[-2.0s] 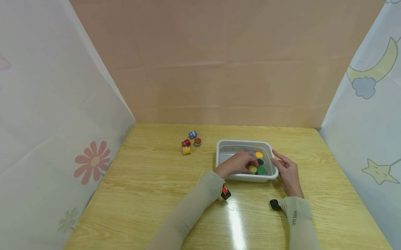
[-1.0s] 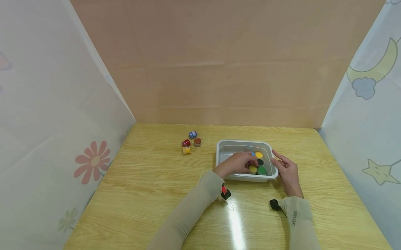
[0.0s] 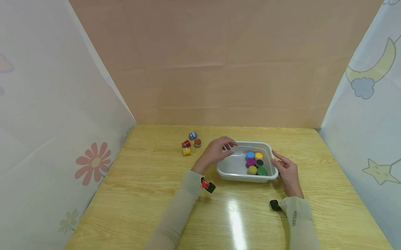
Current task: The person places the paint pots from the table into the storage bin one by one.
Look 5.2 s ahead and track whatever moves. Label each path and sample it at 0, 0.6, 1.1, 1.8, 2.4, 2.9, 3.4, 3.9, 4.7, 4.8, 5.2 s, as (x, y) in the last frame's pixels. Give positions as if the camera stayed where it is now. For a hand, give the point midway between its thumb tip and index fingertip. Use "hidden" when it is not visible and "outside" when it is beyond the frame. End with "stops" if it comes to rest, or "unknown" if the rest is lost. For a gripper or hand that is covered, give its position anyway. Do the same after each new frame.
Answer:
orange-yellow paint pot: (186, 151) hidden hidden (186, 151) (187, 152) (190, 151) (195, 147) (201, 146) (209, 145) (210, 145) (214, 145)
left hand: (239, 150) (214, 142) (201, 143) (191, 149) (190, 153) (193, 152) (198, 149) (206, 147) (213, 145) (214, 145) (219, 146)

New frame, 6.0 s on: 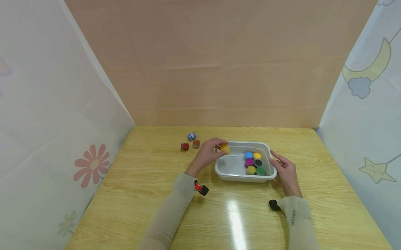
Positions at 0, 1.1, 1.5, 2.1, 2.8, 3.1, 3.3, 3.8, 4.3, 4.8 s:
orange-yellow paint pot: (226, 149) (240, 153) (240, 154) stops
left hand: (232, 149) (246, 155) stops

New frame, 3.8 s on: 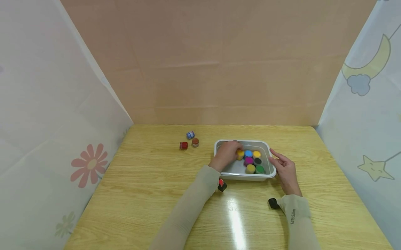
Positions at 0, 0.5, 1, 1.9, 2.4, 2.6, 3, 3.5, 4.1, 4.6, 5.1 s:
brown paint pot: (195, 142) (195, 142) (195, 142) (195, 142) (196, 143) (196, 145) (198, 147) (198, 146) (204, 142) (213, 143) (221, 147)
left hand: (245, 154) (245, 154) (245, 154) (208, 139) (201, 144) (203, 146) (205, 148) (205, 147) (213, 143) (221, 145) (230, 148)

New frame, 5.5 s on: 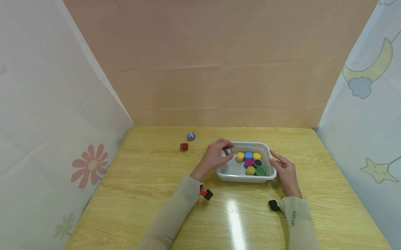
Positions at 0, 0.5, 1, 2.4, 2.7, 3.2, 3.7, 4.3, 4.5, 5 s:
brown paint pot: (227, 151) (234, 153) (238, 155) (241, 162) stops
left hand: (238, 152) (244, 154) (248, 157) (248, 165) (248, 165) (248, 164) (248, 164) (248, 165) (248, 165) (248, 161)

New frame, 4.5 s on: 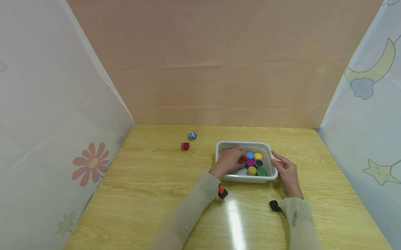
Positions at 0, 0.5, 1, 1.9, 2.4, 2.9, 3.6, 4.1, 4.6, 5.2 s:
red paint pot: (185, 146) (185, 146) (185, 146) (185, 146) (185, 147) (185, 147) (187, 146) (200, 143) (218, 146) (236, 158)
left hand: (249, 165) (250, 162) (227, 145) (189, 146) (188, 148) (188, 148) (190, 147) (204, 144) (222, 148) (241, 160)

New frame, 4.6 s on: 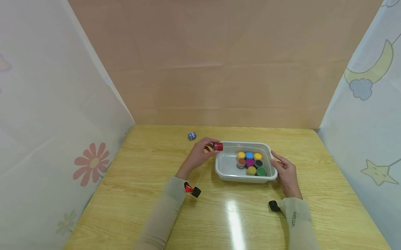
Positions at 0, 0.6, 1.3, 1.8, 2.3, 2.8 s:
red paint pot: (218, 147) (235, 158) (242, 167) (243, 168) stops
left hand: (222, 148) (241, 160) (248, 171) (249, 173) (250, 173) (237, 142)

